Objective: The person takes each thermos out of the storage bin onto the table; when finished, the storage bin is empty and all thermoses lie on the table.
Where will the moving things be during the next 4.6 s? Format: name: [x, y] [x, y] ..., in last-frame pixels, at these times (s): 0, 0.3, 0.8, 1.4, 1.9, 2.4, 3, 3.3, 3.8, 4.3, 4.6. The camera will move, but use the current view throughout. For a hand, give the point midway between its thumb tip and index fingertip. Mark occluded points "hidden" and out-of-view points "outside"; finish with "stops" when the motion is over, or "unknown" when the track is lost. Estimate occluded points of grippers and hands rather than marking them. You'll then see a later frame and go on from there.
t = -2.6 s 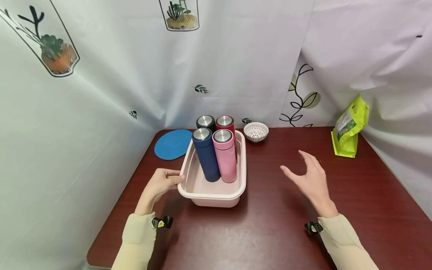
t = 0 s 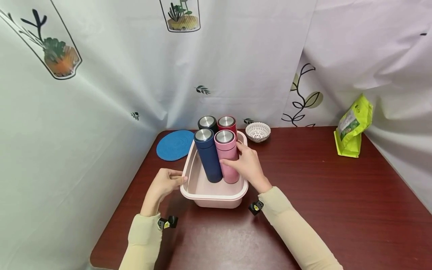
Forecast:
pink thermos: [227, 156] [228, 156] [227, 158] [226, 159] [223, 159] [224, 157] [228, 151] [236, 146] [256, 136] [260, 137] [261, 139]
right hand: [222, 153] [222, 153] [222, 152] [222, 153] [220, 155] [221, 153] [226, 151] [234, 144] [254, 133] [259, 135] [260, 136]

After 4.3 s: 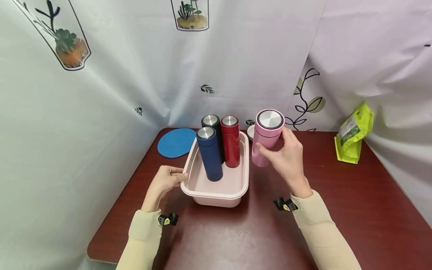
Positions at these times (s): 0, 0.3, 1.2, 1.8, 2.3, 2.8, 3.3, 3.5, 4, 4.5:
pink thermos: [266, 138] [267, 139] [270, 146] stops
right hand: [264, 136] [265, 137] [269, 141] [270, 141] [273, 141] [276, 145] [265, 145] [259, 146] [241, 147] [230, 150]

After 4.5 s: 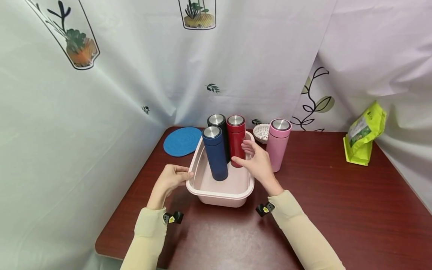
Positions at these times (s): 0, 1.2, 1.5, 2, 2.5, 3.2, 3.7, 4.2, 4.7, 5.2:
navy blue thermos: [216, 153] [216, 153] [216, 153] [215, 154] [216, 155] [218, 157] [220, 156] [229, 152] [244, 146] [260, 145]
right hand: [236, 150] [216, 149] [215, 149] [215, 150] [214, 151] [215, 153] [218, 155] [228, 153] [242, 148] [260, 148]

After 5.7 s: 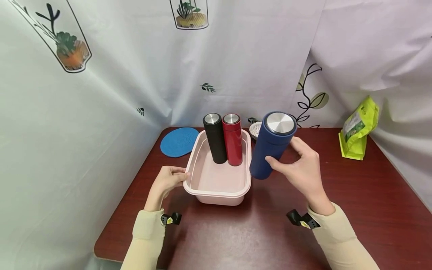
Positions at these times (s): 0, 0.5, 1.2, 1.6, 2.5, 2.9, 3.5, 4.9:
navy blue thermos: [271, 146] [278, 150] [291, 152] [294, 150] [296, 144] stops
right hand: [270, 149] [279, 152] [293, 150] [296, 148] [302, 139] [302, 141] [306, 143] [276, 148]

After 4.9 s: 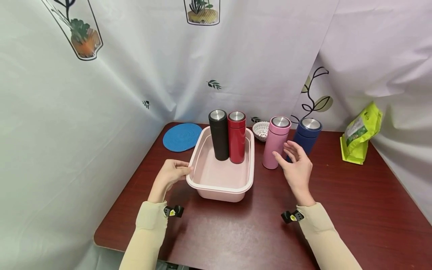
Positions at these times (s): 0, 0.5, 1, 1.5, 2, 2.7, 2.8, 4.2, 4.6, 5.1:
right hand: [280, 148] [263, 145] [253, 141] [246, 136] [242, 133] [238, 130] stops

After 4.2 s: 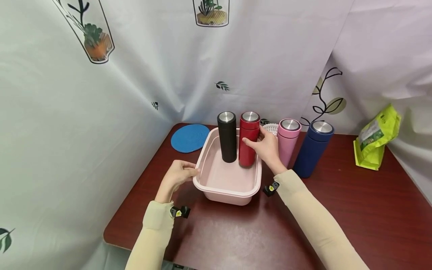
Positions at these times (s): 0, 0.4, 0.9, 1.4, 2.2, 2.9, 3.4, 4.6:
red thermos: [248, 139] [248, 140] [248, 138] [250, 137] [262, 132] [271, 130] [281, 131] [294, 139]
right hand: [246, 131] [246, 132] [245, 132] [248, 131] [262, 126] [272, 124] [283, 125] [294, 134]

